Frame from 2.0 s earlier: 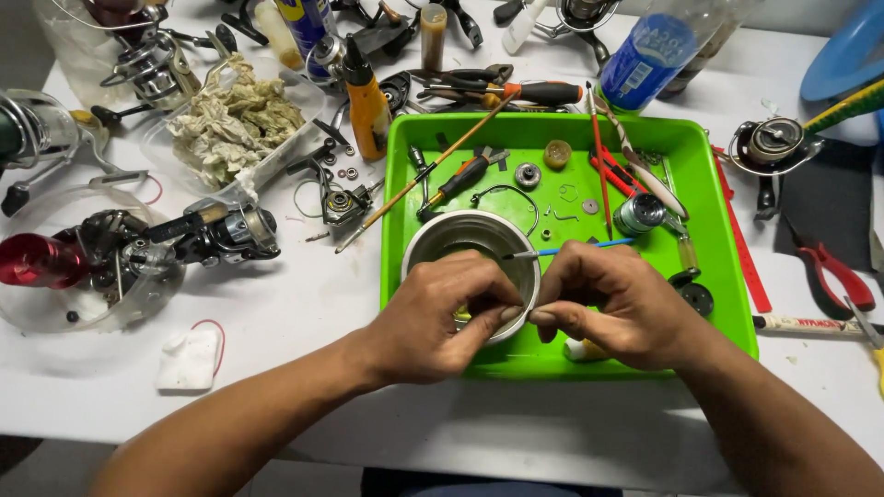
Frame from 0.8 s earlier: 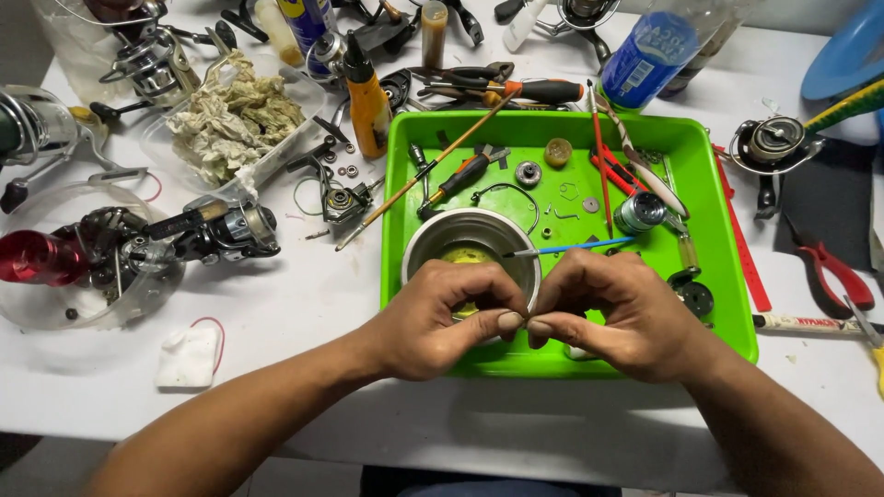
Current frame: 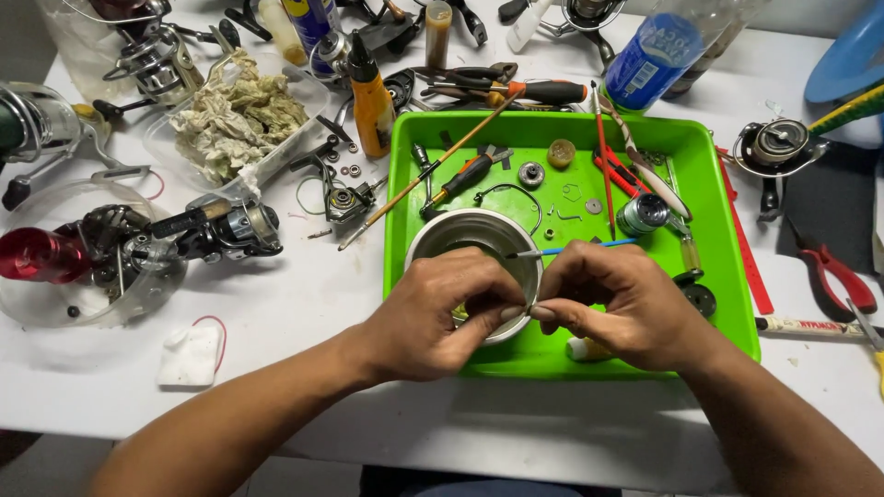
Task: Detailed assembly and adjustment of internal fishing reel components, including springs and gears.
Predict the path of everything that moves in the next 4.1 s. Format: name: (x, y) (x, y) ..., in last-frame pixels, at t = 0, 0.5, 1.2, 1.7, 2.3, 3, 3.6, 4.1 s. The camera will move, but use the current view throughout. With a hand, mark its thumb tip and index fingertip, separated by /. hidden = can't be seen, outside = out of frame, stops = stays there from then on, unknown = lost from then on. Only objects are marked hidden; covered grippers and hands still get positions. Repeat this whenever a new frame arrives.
right hand: (536, 312)/(535, 304) (523, 311)/(521, 300) (528, 318)/(531, 306) (526, 317)/(529, 308) (523, 314)/(528, 306) (525, 313)/(532, 303) (545, 301)/(552, 295) (529, 318)/(535, 307)

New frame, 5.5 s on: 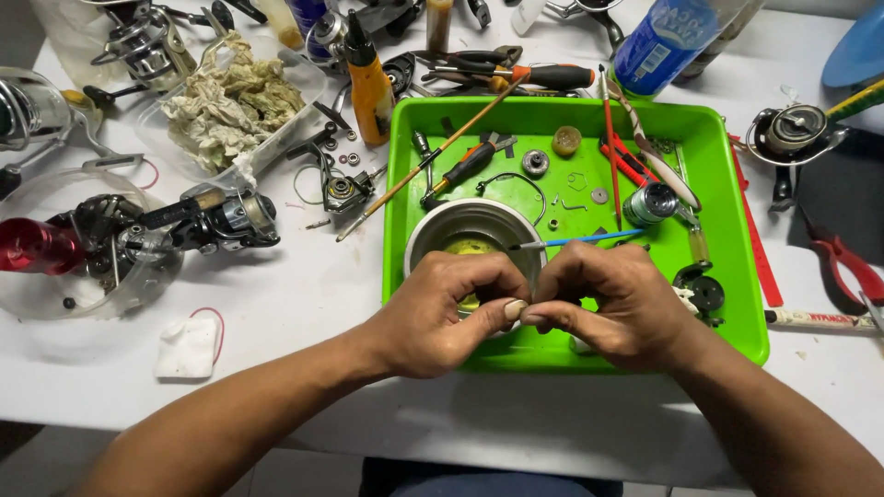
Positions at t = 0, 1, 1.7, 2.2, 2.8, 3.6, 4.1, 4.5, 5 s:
left hand: (524, 299)/(523, 311) (523, 304)/(525, 310) (519, 301)/(523, 302) (525, 306)/(527, 305) (521, 299)/(525, 299) (512, 292)/(524, 292) (524, 313)/(530, 316) stops
right hand: (531, 315)/(537, 304) (531, 312)/(538, 305) (543, 298)/(551, 293) (532, 310)/(540, 305) (527, 320)/(535, 311) (535, 312)/(536, 289) (540, 315)/(533, 310) (550, 306)/(544, 302) (530, 316)/(536, 311)

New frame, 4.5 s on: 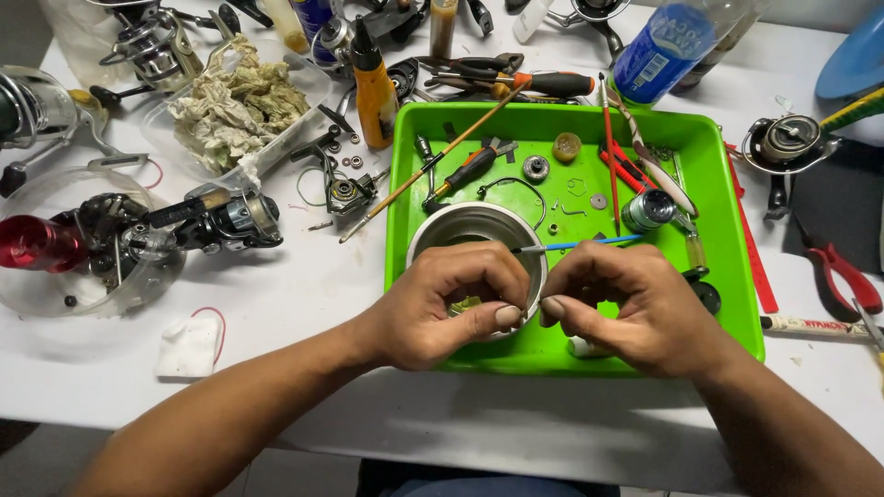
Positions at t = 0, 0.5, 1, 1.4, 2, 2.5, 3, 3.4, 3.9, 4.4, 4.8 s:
small wire spring: (537, 306) (525, 314) (528, 325) (527, 311) (533, 320) (528, 323) stops
right hand: (550, 307)/(545, 303) (530, 317)/(537, 312) (527, 327)/(530, 314) (531, 321)/(534, 317) (535, 331)/(547, 328) (528, 319)/(538, 319) (528, 325)/(543, 321) (530, 324)/(545, 320) (529, 322)/(544, 322) (523, 329)/(538, 325) (529, 323)/(542, 321)

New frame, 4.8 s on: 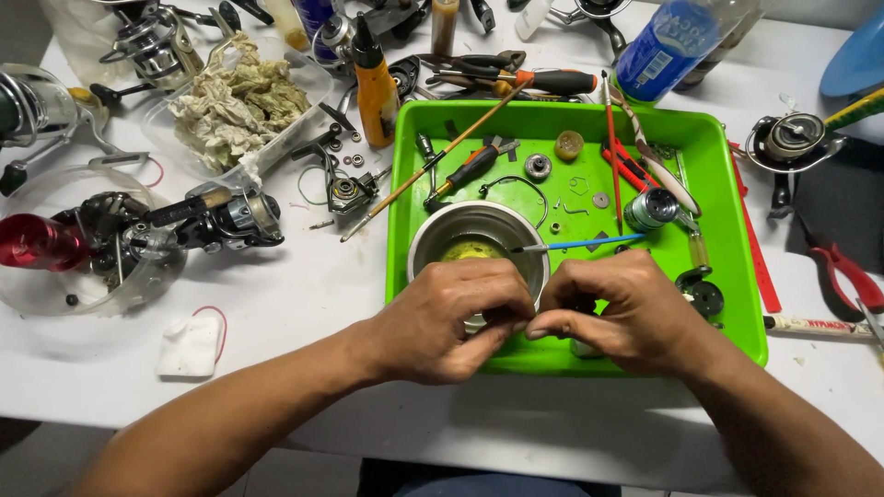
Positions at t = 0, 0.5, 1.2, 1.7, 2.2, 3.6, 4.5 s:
small wire spring: (529, 324) (528, 326) (530, 326) (530, 323) (548, 303) (531, 312) (530, 310)
right hand: (531, 322)/(544, 321) (528, 327)/(542, 325) (532, 327)/(544, 322) (530, 322)/(544, 318) (559, 307)/(562, 312) (532, 314)/(528, 323) (533, 309)/(532, 315)

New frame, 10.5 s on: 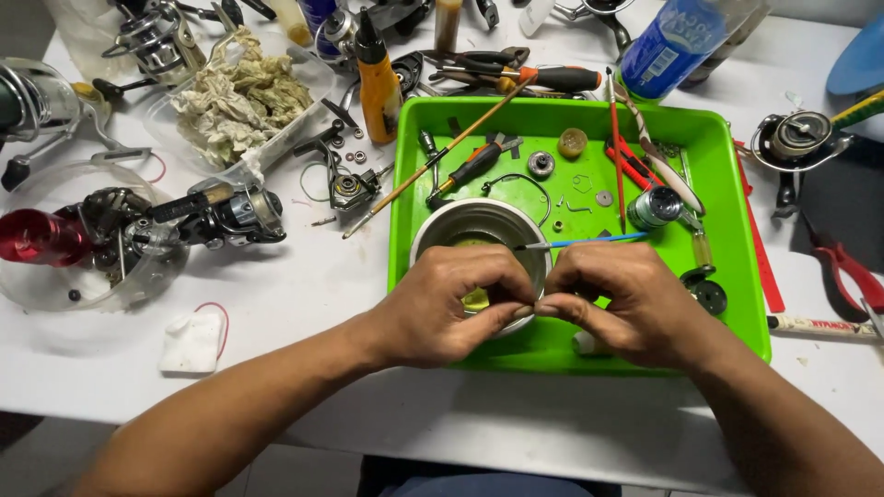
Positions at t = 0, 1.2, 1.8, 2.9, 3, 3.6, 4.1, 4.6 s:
small wire spring: (536, 305) (541, 307) (530, 309) (553, 295) (549, 298) (533, 306) (539, 298) (541, 305)
right hand: (538, 299)/(545, 306) (546, 297)/(551, 305) (531, 304)/(539, 309) (563, 284)/(569, 294) (557, 290)/(561, 303) (536, 302)/(545, 310) (544, 284)/(556, 293) (546, 298)/(555, 309)

